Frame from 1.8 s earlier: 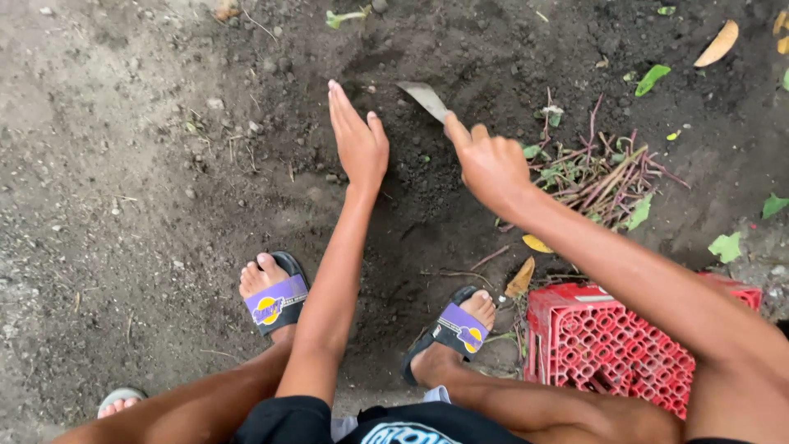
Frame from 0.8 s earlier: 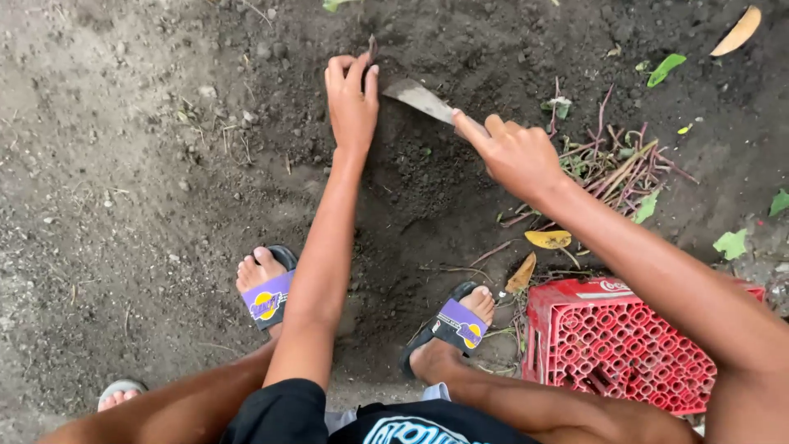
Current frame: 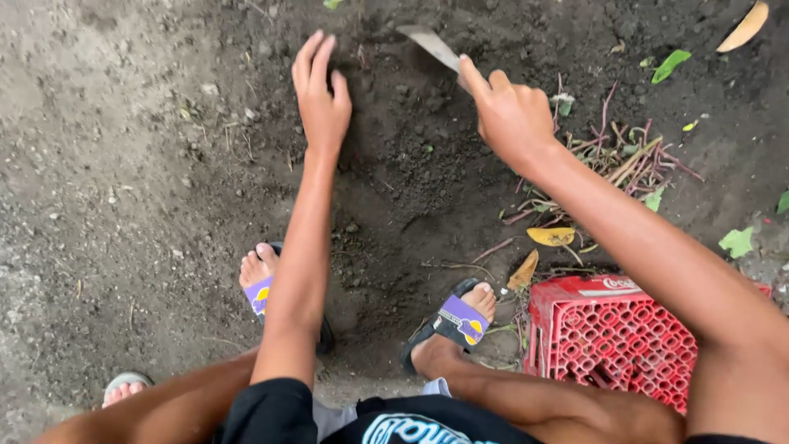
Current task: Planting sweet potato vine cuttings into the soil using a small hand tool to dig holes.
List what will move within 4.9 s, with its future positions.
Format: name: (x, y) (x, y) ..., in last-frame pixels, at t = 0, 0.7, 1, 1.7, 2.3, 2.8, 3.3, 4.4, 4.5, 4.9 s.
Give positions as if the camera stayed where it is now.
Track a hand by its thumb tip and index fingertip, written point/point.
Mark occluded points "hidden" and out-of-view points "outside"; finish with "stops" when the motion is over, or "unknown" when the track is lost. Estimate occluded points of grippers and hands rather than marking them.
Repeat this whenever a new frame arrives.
small metal knife: (446, 55) (435, 105) (552, 94) (593, 102) (591, 98) (589, 103) (540, 87) (491, 93) (492, 83) (478, 87)
vine cutting with green leaves: (531, 179) (531, 179) (531, 179) (552, 143) (447, 129) (447, 121) (453, 132) (386, 111) stops
left hand: (333, 74)/(336, 44) (375, 127)/(363, 106) (508, 182)/(510, 162) (513, 149)/(517, 145) (412, 127)/(415, 97) (435, 123)/(441, 124) (438, 136)/(438, 126) (371, 113)/(390, 111) (370, 113)/(388, 113) (368, 112)/(385, 115)
right hand: (490, 93)/(462, 65) (481, 135)/(457, 105) (596, 141)/(574, 103) (637, 150)/(614, 107) (626, 138)/(616, 103) (620, 136)/(613, 108) (582, 137)/(562, 105) (523, 131)/(506, 99) (528, 134)/(511, 101) (513, 119)/(491, 91)

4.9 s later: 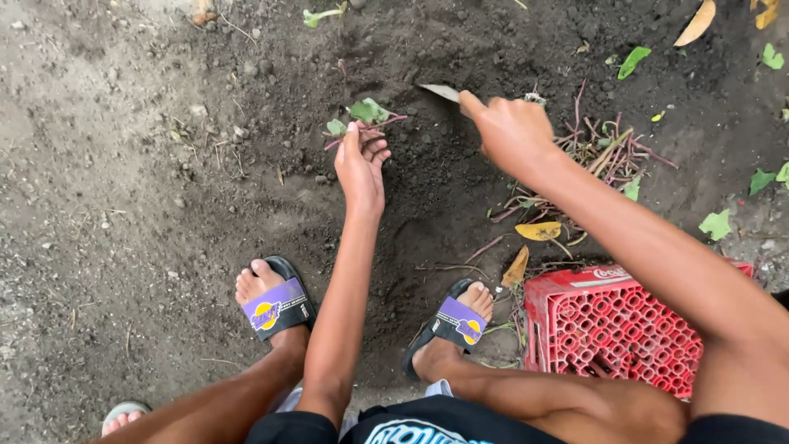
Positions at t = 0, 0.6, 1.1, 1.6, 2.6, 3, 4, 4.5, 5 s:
small metal knife: (454, 96) (470, 88) (454, 111) (507, 73) (482, 107) (479, 67) (470, 129) (460, 132) (468, 133)
vine cutting with green leaves: (365, 122) (367, 117) (416, 60) (427, 74) (429, 85) (430, 92) (433, 90) stops
left hand: (351, 125)/(367, 127) (358, 124)/(375, 126) (409, 66)/(411, 64) (423, 76)/(409, 88) (419, 93)/(415, 92) (417, 96)/(414, 95) (421, 85)/(414, 87) (419, 89)/(417, 75) (405, 95)/(404, 89)
right hand: (489, 124)/(465, 98) (506, 135)/(485, 107) (509, 150)/(473, 115) (549, 113)/(533, 90) (520, 151)/(499, 114) (520, 110)/(501, 73) (530, 176)/(490, 137) (515, 176)/(480, 139) (519, 172)/(489, 135)

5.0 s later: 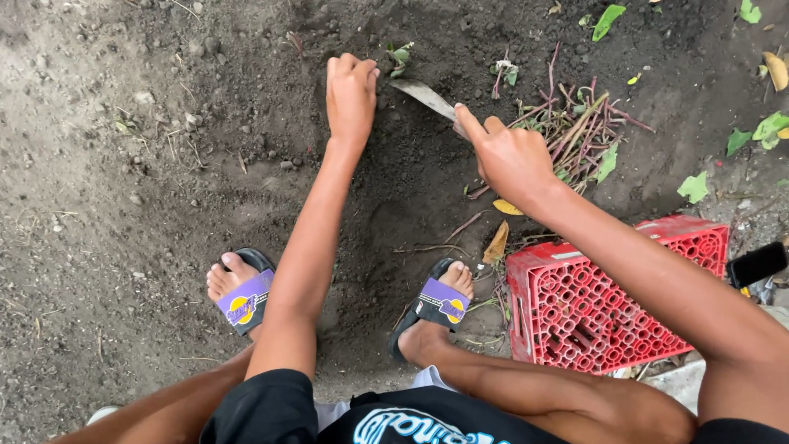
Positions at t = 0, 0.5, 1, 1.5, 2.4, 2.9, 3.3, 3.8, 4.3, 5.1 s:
small metal knife: (440, 106) (435, 104) (461, 101) (514, 67) (595, 15) (609, 20) outside outside outside outside
vine cutting with pale wilted leaves: (504, 73) (504, 73) (504, 73) (504, 73) (504, 73) (499, 66) (480, 51) (475, 47) (473, 58) outside
left hand: (373, 68)/(371, 62) (380, 68)/(381, 68) (391, 89)/(388, 87) (516, 156)/(517, 136) (542, 90)/(532, 97) (494, 81)/(482, 79) (475, 66)/(476, 61) (474, 67)/(467, 80) (471, 72)/(471, 73) outside
right hand: (496, 146)/(462, 108) (497, 142)/(456, 107) (516, 127)/(485, 99) unknown

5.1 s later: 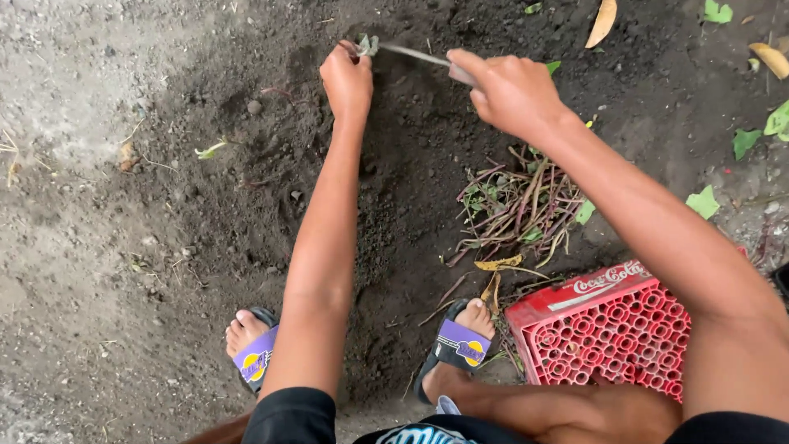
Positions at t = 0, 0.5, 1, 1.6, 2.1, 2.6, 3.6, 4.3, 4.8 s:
small metal knife: (433, 59) (426, 49) (431, 26) (453, 62) (427, 92) (447, 74) (477, 77) (439, 154) (444, 161)
vine cutting with pale wilted leaves: (362, 48) (366, 49) (368, 49) (379, 57) (385, 62) stops
vine cutting with small green sprigs: hidden hidden hidden hidden hidden hidden (483, 180) (416, 188) (421, 190)
left hand: (360, 58)/(357, 66) (364, 60)/(359, 69) (374, 60)/(366, 61) (376, 69)/(357, 47) (376, 73)/(357, 56) (396, 114)/(389, 93) (465, 186)/(477, 185) (424, 206)/(424, 213) (415, 209)/(424, 198)
right hand: (487, 84)/(453, 56) (478, 78)/(444, 57) (478, 63)/(445, 26) (499, 97)/(464, 64) (477, 130)/(443, 96) (499, 103)/(471, 84) (517, 103)/(489, 75) (504, 166)/(462, 160) (493, 179)/(458, 159)

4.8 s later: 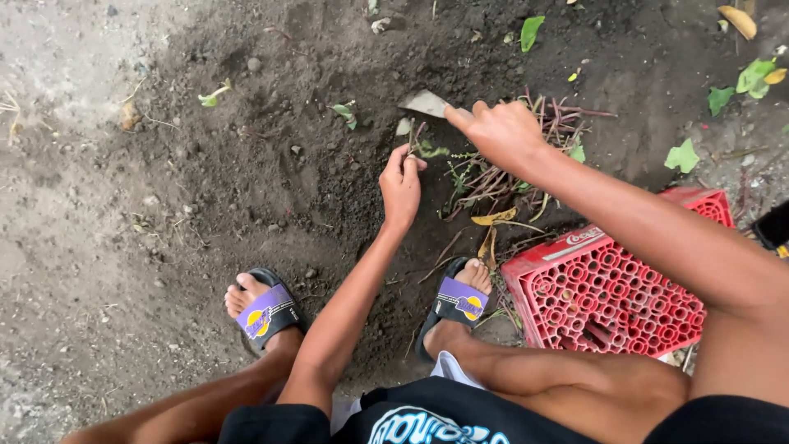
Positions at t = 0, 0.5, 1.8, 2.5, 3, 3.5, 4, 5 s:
small metal knife: (436, 107) (436, 101) (427, 106) (460, 69) (447, 49) (443, 88) (448, 78) (450, 105)
vine cutting with small green sprigs: (415, 139) (389, 145) (407, 146) (402, 92) (406, 93) (399, 95) (405, 96) (398, 99)
left hand: (410, 158)/(418, 149) (392, 153)/(394, 147) (405, 147)/(411, 152) (397, 96)/(395, 92) (395, 94)/(396, 101) (391, 94)/(390, 96) (395, 99)/(394, 95) (392, 94)/(385, 78)
right hand: (483, 123)/(450, 105) (483, 118)/(458, 103) (471, 130)/(449, 111) (510, 101)/(481, 74) (499, 75)/(470, 48) (494, 119)/(465, 102) (489, 110)/(466, 84) (497, 130)/(467, 112)

